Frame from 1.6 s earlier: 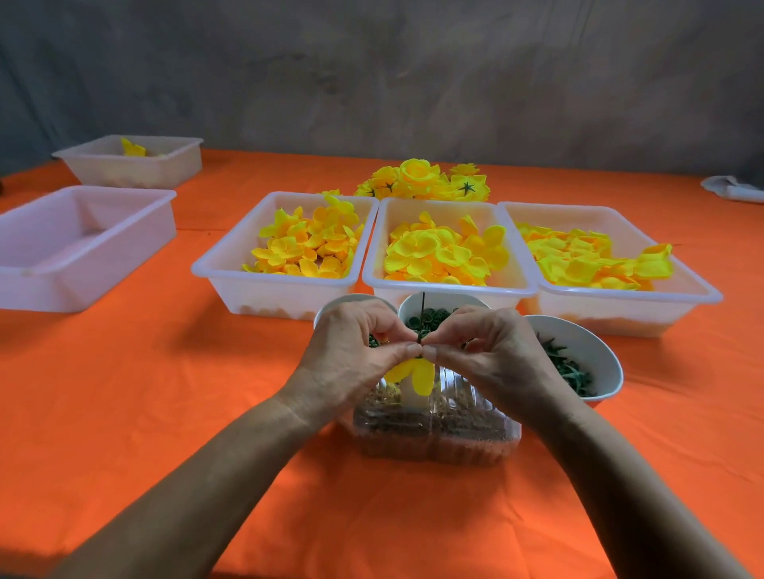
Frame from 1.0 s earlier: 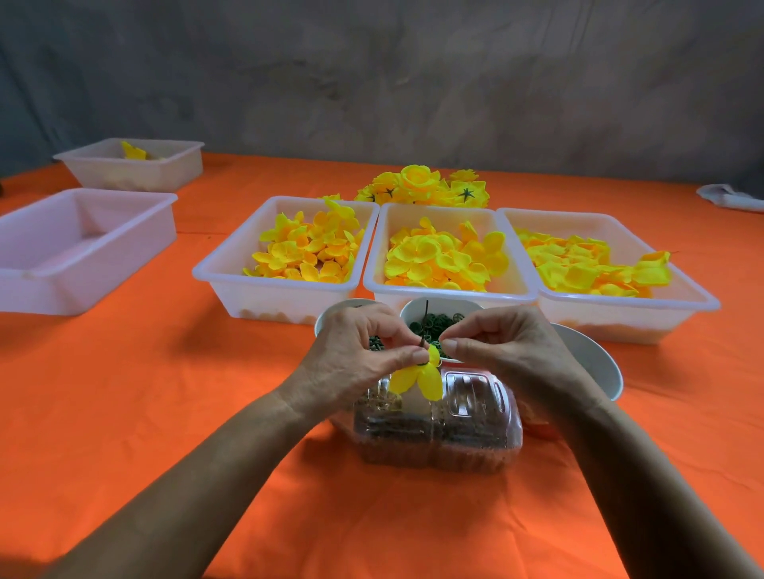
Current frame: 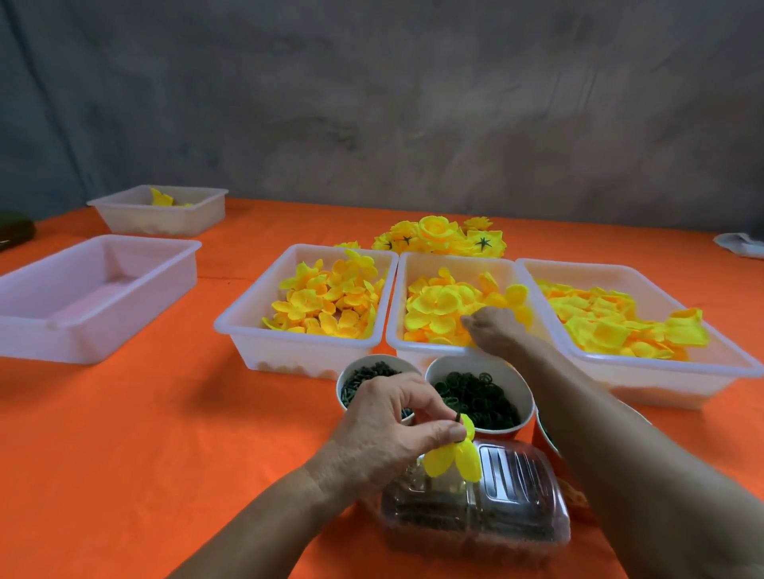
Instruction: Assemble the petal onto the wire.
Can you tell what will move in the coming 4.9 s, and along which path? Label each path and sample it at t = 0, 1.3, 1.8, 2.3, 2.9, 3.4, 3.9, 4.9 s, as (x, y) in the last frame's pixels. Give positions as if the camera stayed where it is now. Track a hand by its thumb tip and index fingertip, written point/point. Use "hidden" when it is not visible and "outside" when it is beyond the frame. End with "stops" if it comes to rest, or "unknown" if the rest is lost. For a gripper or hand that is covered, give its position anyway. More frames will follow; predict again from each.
yellow four-lobed fabric petal: hidden (479, 312) (480, 325) (476, 324) (470, 363) (464, 373) (462, 381) (456, 414)
left hand: (464, 431)/(459, 428) (446, 415)/(451, 383) (486, 322)/(472, 308) (489, 312)/(471, 295) (476, 369)/(465, 344) (467, 377)/(462, 360) (459, 370)/(456, 367) (449, 408)/(449, 382)
right hand: (462, 318)/(476, 344) (497, 298)/(499, 270) (512, 316)/(480, 280) (488, 321)/(471, 285) (468, 363)/(469, 338) (459, 373)/(485, 341) (458, 379)/(462, 369) (458, 403)/(448, 379)

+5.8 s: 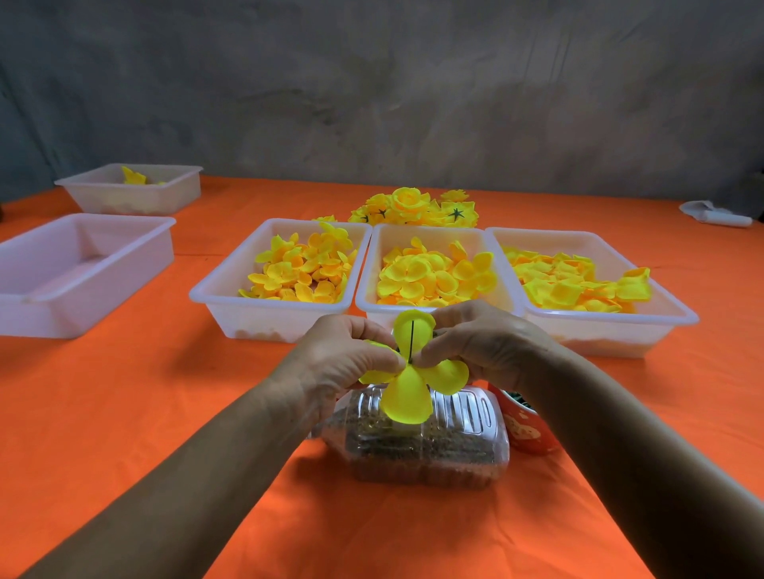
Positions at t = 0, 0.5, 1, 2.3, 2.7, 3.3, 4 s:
yellow four-lobed fabric petal: (411, 369) (410, 375) (409, 383) (417, 396) stops
yellow four-lobed fabric petal: hidden hidden hidden (411, 268) (417, 276) (428, 274) (454, 244)
left hand: (404, 366)/(397, 346) (402, 372)/(397, 352) (406, 370)/(411, 351) (415, 371)/(409, 365) stops
right hand: (413, 367)/(403, 347) (412, 371)/(400, 351) (413, 376)/(408, 357) (412, 295)/(416, 307) (429, 288)/(446, 273) (446, 272)/(453, 285) (456, 270)/(456, 271)

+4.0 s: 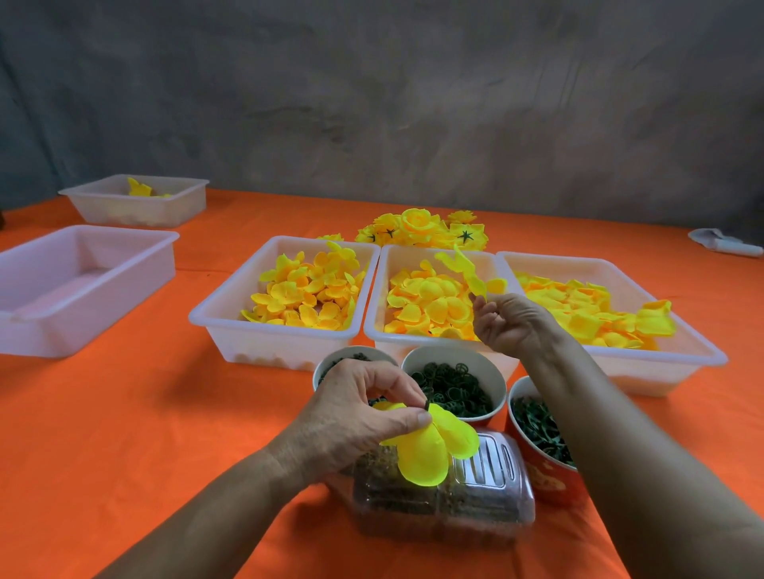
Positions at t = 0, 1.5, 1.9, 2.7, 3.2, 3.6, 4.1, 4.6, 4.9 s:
yellow four-lobed fabric petal: (469, 272) (433, 303) (437, 307) (429, 307) (437, 327) (432, 325) stops
left hand: (431, 415)/(430, 411) (425, 284)/(402, 292) (429, 293)/(407, 297) (427, 287)/(413, 294) (438, 305)/(426, 288) (438, 296)/(445, 297) (433, 300)/(434, 302) stops
right hand: (470, 298)/(472, 300) (444, 286)/(436, 294) (452, 276)/(442, 282) (432, 297)/(428, 299) (442, 296)/(447, 302) (434, 291)/(447, 301) (444, 290)/(437, 297) (436, 305)/(437, 301) (441, 302)/(443, 301)

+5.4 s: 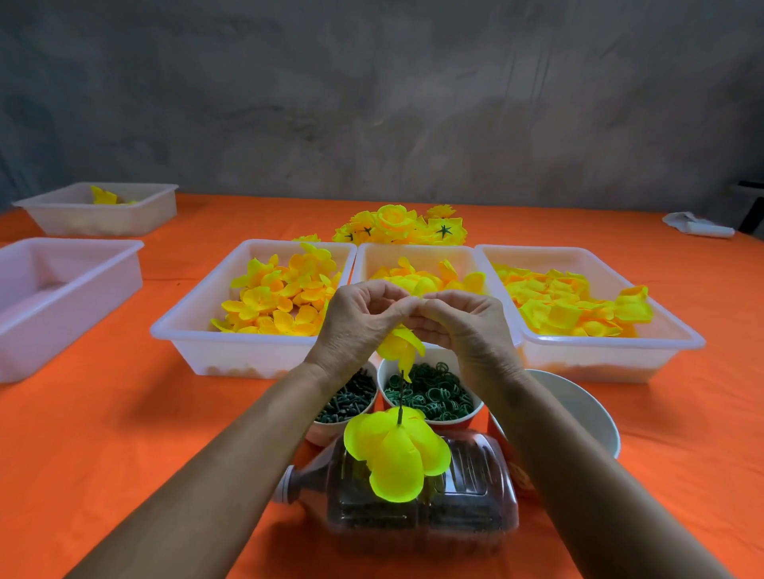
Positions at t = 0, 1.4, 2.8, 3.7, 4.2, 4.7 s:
yellow four-lobed fabric petal: (400, 343) (396, 338) (416, 322) (412, 297) (422, 311) (421, 332)
left hand: (414, 300)/(413, 302) (402, 294)/(403, 311) (399, 290)/(406, 297) (396, 292)/(397, 273) (399, 293)/(391, 291) (395, 314)/(391, 296)
right hand: (414, 305)/(415, 304) (407, 316)/(408, 316) (418, 300)/(413, 306) (433, 280)/(425, 294) (435, 305)/(425, 297) (446, 315)/(441, 275)

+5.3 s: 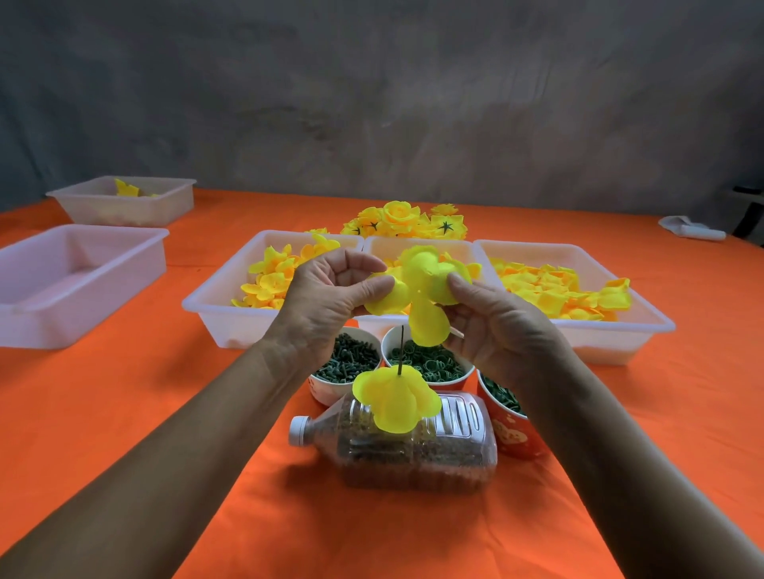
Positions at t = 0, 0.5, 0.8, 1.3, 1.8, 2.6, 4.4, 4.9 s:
yellow four-lobed fabric petal: (418, 290) (421, 292) (422, 288) (428, 294) (430, 281) (416, 282) (402, 330) (401, 328)
left hand: (394, 284)/(384, 269) (395, 274)/(392, 265) (393, 281)/(394, 267) (397, 283)/(404, 276) (399, 276)/(408, 264) (409, 278)/(405, 289) unknown
right hand: (447, 280)/(428, 278) (440, 269)/(444, 284) (445, 278)/(448, 272) (400, 305)/(408, 268) (424, 319)/(434, 257) (421, 293)/(415, 272) (401, 337)/(402, 321) (407, 343)/(395, 320)

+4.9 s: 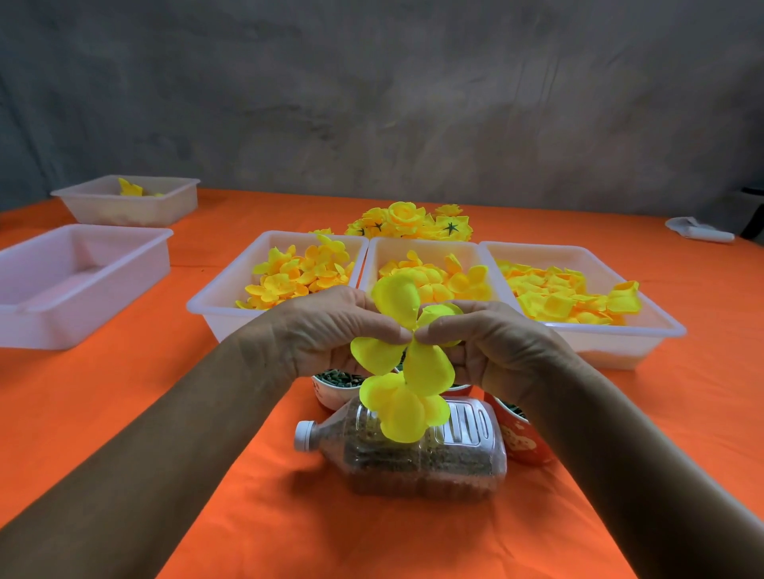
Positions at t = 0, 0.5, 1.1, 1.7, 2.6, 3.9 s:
yellow four-lobed fabric petal: (409, 333) (406, 346) (406, 361) (405, 374) (405, 382) (405, 389)
left hand: (411, 336)/(410, 331) (404, 340)/(410, 337) (399, 360)/(402, 358) (398, 373)/(400, 366) (397, 383)/(399, 377) (401, 384)/(389, 353)
right hand: (416, 350)/(403, 325) (411, 345)/(406, 336) (408, 364)/(402, 346) (408, 377)/(408, 360) (408, 387)/(409, 364) (406, 382)/(414, 345)

